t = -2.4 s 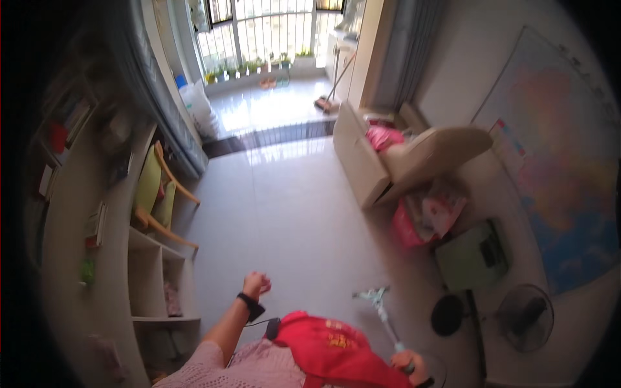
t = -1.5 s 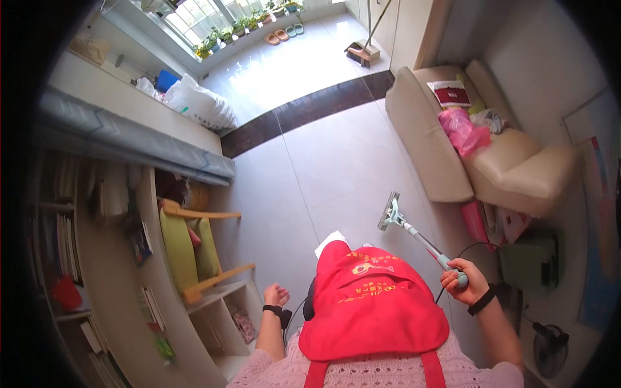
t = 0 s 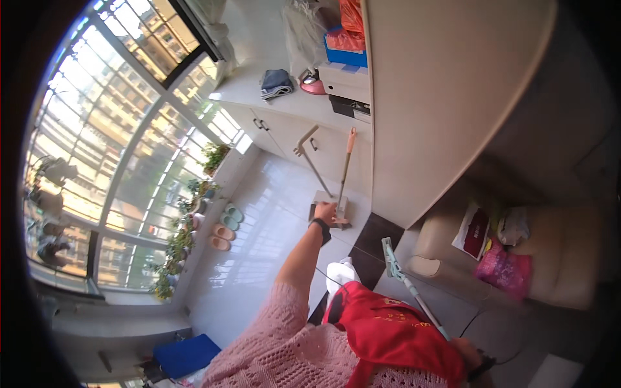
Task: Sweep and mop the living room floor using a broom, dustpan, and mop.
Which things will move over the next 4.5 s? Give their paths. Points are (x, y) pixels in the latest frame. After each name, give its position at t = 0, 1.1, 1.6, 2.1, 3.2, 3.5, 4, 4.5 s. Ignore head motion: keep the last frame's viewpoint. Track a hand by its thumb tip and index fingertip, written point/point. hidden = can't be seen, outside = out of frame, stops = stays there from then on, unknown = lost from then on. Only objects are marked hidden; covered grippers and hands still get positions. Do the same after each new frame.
mint-green sponge mop: (412, 290) (360, 257) (364, 265) (397, 335) outside outside outside (531, 374)
pink broom with beige handle: (344, 178) (310, 186) (302, 193) (288, 213) (437, 314) (466, 325) (486, 331) (484, 338)
beige long-handled dustpan: (331, 204) (328, 210) (319, 210) (317, 223) (424, 325) (458, 336) (475, 335) (482, 328)
left hand: (337, 203)/(336, 206) (298, 167)/(284, 164) (296, 164)/(292, 163) (280, 191)/(281, 187) (477, 329)/(477, 326) (499, 341)/(500, 337) (513, 345)/(517, 342) (510, 347)/(512, 348)
right hand: (442, 351)/(444, 348) (399, 312)/(398, 316) (387, 336)/(386, 340) outside outside outside outside outside

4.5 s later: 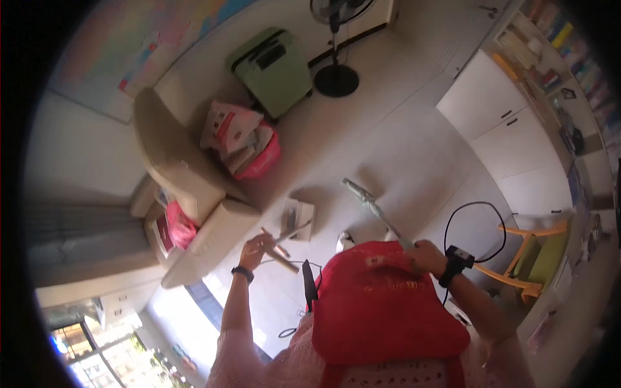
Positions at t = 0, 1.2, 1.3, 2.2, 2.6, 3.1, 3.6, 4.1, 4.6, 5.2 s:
mint-green sponge mop: (380, 214) (403, 202) (399, 208) (402, 228) (393, 231) (383, 260) (387, 271) (391, 272) stops
pink broom with beige handle: (276, 245) (335, 256) (340, 253) (409, 200) (435, 173) (425, 162) (384, 190) (386, 188) (428, 176) (355, 205)
left hand: (268, 245)/(272, 243) (317, 266)/(319, 266) (329, 260)/(329, 259) (427, 230)/(420, 213) (404, 250)/(396, 255) (403, 329)/(397, 329) (413, 335)/(409, 335) (418, 331)/(414, 333) stops
right hand: (407, 262)/(409, 258) (423, 223)/(433, 229) (418, 232)/(427, 238) (448, 219)/(446, 221) (482, 190)/(480, 188) (467, 166)/(465, 164) (419, 169)/(420, 172) (409, 157)/(413, 160) (451, 146)/(450, 149) (391, 179)/(383, 176)

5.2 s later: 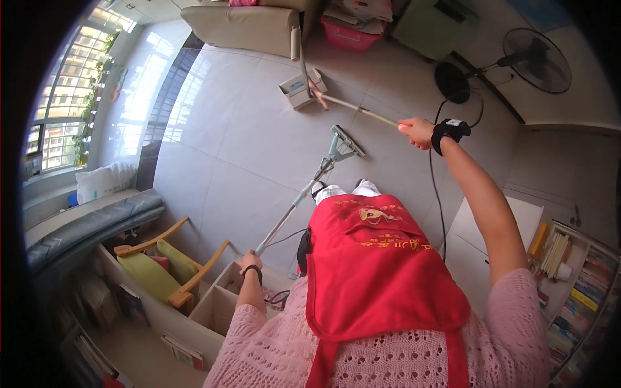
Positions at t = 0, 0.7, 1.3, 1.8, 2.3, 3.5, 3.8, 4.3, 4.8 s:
pink broom with beige handle: (360, 110) (412, 178) (410, 156) (373, 135) (375, 140) (376, 135) (400, 156) (388, 131) (380, 137)
right hand: (402, 130)/(399, 126) (448, 183)/(446, 186) (445, 160)/(447, 164) (412, 135)/(407, 132) (416, 143)/(412, 143) (418, 136)/(419, 141) (444, 156)/(439, 156) (431, 137)/(426, 137) (425, 134)/(424, 137)

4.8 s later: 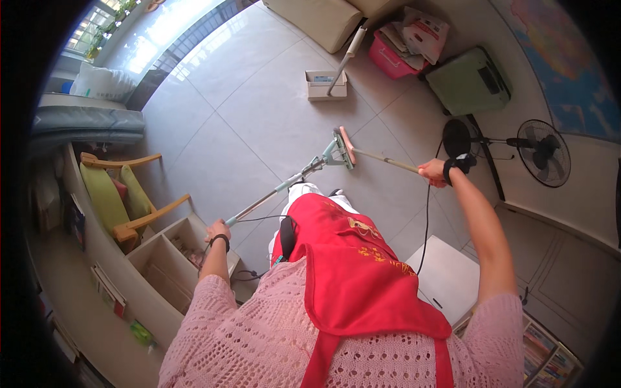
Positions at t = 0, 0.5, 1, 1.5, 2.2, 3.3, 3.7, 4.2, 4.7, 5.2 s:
mint-green sponge mop: (282, 185) (285, 184) (285, 180) (285, 184) (276, 202) (265, 203) stops
pink broom with beige handle: (384, 159) (403, 207) (405, 207) (405, 209) (400, 218) (338, 163) (348, 176) (352, 181) (336, 159) (331, 148)
left hand: (226, 227)/(224, 224) (234, 225)/(226, 221) (225, 224)/(218, 220) (225, 225)/(220, 221) (220, 255)/(219, 251) (217, 252)/(217, 247) stops
right hand: (424, 174)/(422, 176) (437, 229)/(435, 225) (422, 256)/(416, 260) (419, 254)/(415, 254) (410, 269)/(408, 263) (372, 181)/(371, 175) (386, 188)/(382, 189) (383, 190)/(382, 188) (374, 174)/(373, 168) (367, 165)/(364, 159)

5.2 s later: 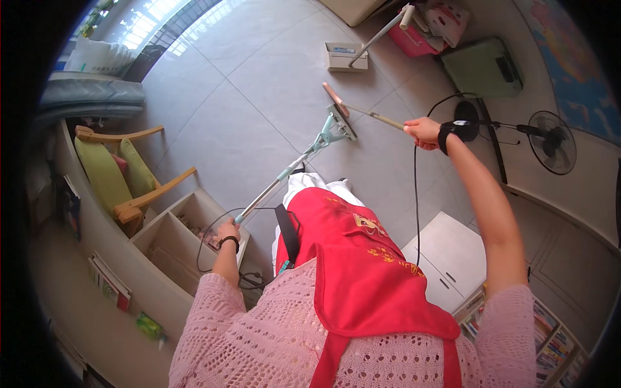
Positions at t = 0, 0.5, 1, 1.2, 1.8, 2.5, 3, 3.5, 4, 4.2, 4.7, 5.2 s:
pink broom with beige handle: (373, 114) (382, 130) (399, 156) (405, 159) (365, 103) (404, 153) (384, 127) (382, 130) (394, 144) (402, 159) (404, 150) (365, 110)
left hand: (237, 226)/(233, 220) (237, 227)/(234, 222) (238, 227)/(235, 223) (239, 227)/(235, 223) (239, 231)/(238, 227) (243, 241)/(243, 237) stops
right hand: (410, 133)/(403, 128) (420, 149)/(413, 142) (437, 171)/(436, 168) (439, 170)/(439, 168) (406, 119)/(403, 114) (434, 156)/(430, 153) (423, 134)/(418, 130) (427, 140)/(418, 134) (436, 157)/(431, 151) (443, 171)/(438, 165) (441, 154)/(444, 150) (410, 117)/(406, 113)

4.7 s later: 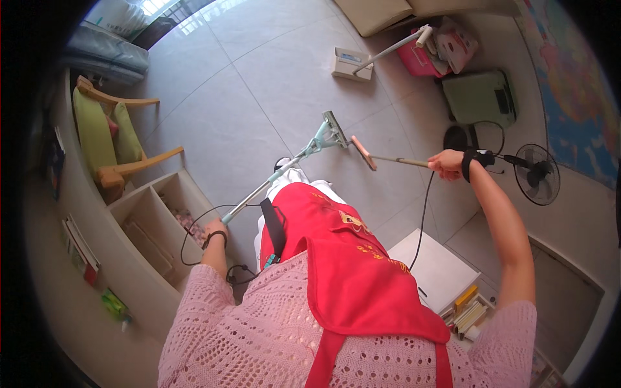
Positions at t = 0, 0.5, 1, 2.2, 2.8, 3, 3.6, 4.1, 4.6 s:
mint-green sponge mop: (276, 176) (274, 177) (274, 177) (256, 168) (230, 166) (223, 166) (231, 153) (220, 145) (199, 147)
pink broom with beige handle: (399, 160) (368, 116) (383, 148) (396, 195) (353, 142) (321, 92) (314, 85) (365, 169) (307, 149)
left hand: (219, 226)/(220, 223) (219, 229)/(221, 224) (219, 226)/(220, 222) (194, 227)/(188, 223) (173, 242)/(168, 240) (169, 239)/(163, 235) (169, 225)/(161, 218) (150, 197)/(142, 187) (131, 184)/(123, 171)
right hand: (434, 169)/(438, 166) (410, 129)/(406, 126) (418, 160)/(413, 156) (407, 240)/(404, 239) (369, 190)/(367, 200) (338, 130)/(336, 139) (320, 121)/(319, 114) (366, 216)/(367, 209) (326, 192)/(325, 181)

